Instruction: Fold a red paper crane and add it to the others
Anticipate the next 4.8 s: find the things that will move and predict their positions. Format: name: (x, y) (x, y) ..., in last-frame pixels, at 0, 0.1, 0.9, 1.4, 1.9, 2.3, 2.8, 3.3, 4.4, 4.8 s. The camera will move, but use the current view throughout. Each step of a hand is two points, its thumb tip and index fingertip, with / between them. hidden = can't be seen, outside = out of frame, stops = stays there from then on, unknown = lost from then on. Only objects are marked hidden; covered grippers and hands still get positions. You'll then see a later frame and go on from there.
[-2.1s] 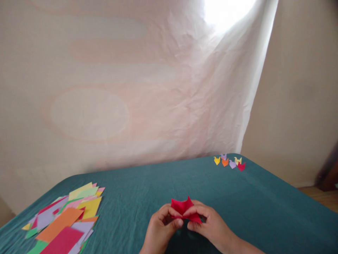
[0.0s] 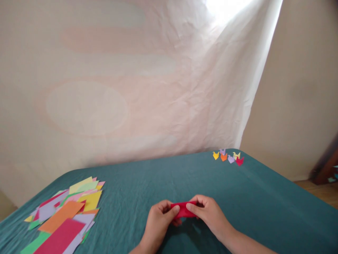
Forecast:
folded red origami paper: (183, 210) (183, 209) (183, 209) (183, 209) (183, 210) (183, 211) (181, 220) stops
left hand: (179, 206)/(178, 213) (179, 205)/(177, 212) (179, 205)/(177, 212) (179, 206)/(178, 212) (179, 206)/(179, 212) (178, 207)/(178, 213) (172, 220)/(177, 214) (176, 220)/(184, 227) (179, 228)/(183, 235) (181, 227)/(186, 233)
right hand: (188, 205)/(190, 210) (188, 203)/(190, 210) (188, 204)/(191, 210) (188, 203)/(191, 210) (189, 203)/(191, 210) (189, 205)/(190, 212) (191, 214)/(191, 220) (192, 220)/(187, 226) (193, 235)/(185, 234) (193, 239)/(182, 232)

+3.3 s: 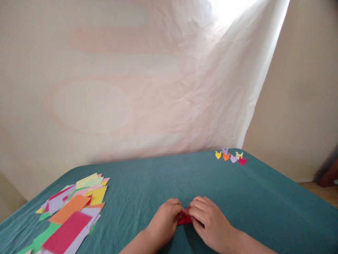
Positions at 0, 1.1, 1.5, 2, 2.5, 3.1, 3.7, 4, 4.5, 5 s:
folded red origami paper: (184, 217) (187, 216) (186, 216) (187, 216) (187, 216) (186, 215) (186, 209) stops
left hand: (179, 216)/(187, 222) (182, 223)/(185, 229) (184, 222)/(188, 228) (179, 229)/(189, 230) (175, 228)/(179, 232) (177, 220)/(180, 219) (181, 207)/(179, 210) (180, 205)/(179, 210) stops
right hand: (194, 216)/(190, 222) (195, 230)/(188, 228) (196, 234)/(185, 227) (201, 227)/(201, 232) (202, 220)/(204, 231) (196, 215)/(191, 210) (193, 206)/(193, 210) stops

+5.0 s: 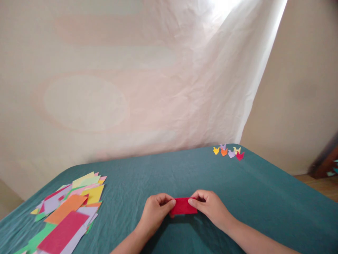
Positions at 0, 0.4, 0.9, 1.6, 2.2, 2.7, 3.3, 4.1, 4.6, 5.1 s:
folded red origami paper: (183, 206) (182, 211) (182, 213) (183, 211) (183, 212) (185, 213) (185, 214) (185, 215) (186, 209) (184, 207)
left hand: (175, 201)/(177, 206) (174, 207)/(176, 213) (173, 211)/(175, 214) (179, 215)/(184, 221) (181, 215)/(183, 218) (176, 220)/(183, 215) (167, 221)/(183, 215) (180, 223)/(184, 214) (176, 210)/(183, 218) (176, 215)/(182, 217)
right hand: (190, 201)/(192, 207) (191, 204)/(192, 210) (192, 208)/(193, 212) (189, 222)/(185, 225) (192, 220)/(198, 228) (194, 218)/(197, 226) (199, 213)/(199, 227) (197, 207)/(192, 214) (195, 207)/(186, 206) (197, 213)/(188, 212)

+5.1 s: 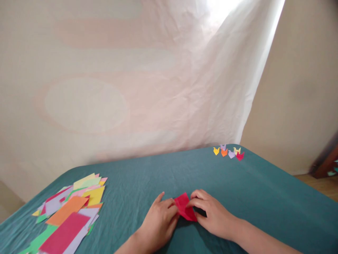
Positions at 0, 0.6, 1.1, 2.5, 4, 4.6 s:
folded red origami paper: (184, 207) (183, 211) (182, 198) (182, 203) stops
left hand: (176, 215)/(183, 217) (176, 219)/(180, 219) (181, 208)/(177, 203) (184, 205)/(182, 205) (183, 205)/(182, 205) (186, 208)/(183, 206)
right hand: (197, 213)/(188, 213) (187, 217)/(181, 213) (190, 204)/(185, 200) (187, 206)/(190, 210) (189, 200)/(192, 207) (188, 208)/(187, 197)

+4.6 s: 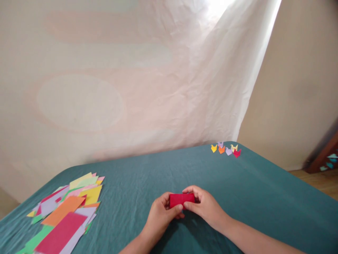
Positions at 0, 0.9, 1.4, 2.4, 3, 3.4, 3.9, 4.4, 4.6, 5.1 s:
left hand: (184, 205)/(181, 203) (180, 200)/(180, 202) (179, 199)/(179, 201) (178, 198)/(178, 202) (179, 198)/(179, 202) (179, 198)/(178, 202) (180, 201)/(177, 201) (177, 196)/(176, 202) stops
right hand: (185, 205)/(184, 195) (187, 197)/(186, 204) (188, 193)/(189, 204) (188, 193)/(188, 203) (188, 192)/(189, 203) (188, 192)/(188, 203) (188, 193)/(188, 203) (188, 193)/(189, 204) (187, 192)/(189, 204) (188, 194)/(185, 193)

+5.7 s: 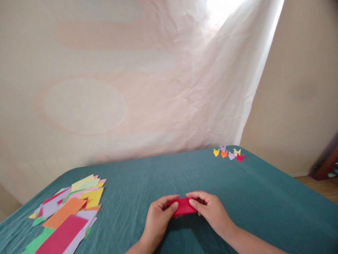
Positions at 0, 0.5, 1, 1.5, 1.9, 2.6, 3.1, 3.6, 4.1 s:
folded red origami paper: (184, 206) (184, 209) (183, 209) (183, 208) (184, 208) (183, 211) stops
left hand: (180, 203)/(180, 198) (181, 206)/(183, 201) (179, 205)/(181, 200) (179, 205)/(181, 200) (178, 205)/(181, 201) (176, 206)/(181, 204) (173, 209)/(181, 211) (175, 211)/(180, 217) (178, 217)/(185, 222)
right hand: (190, 200)/(186, 198) (190, 202)/(185, 201) (189, 205)/(186, 198) (189, 203)/(190, 207) (190, 203)/(189, 203) (191, 203)/(185, 204) (191, 204)/(184, 207) (191, 205)/(186, 210) (189, 219)/(183, 222)

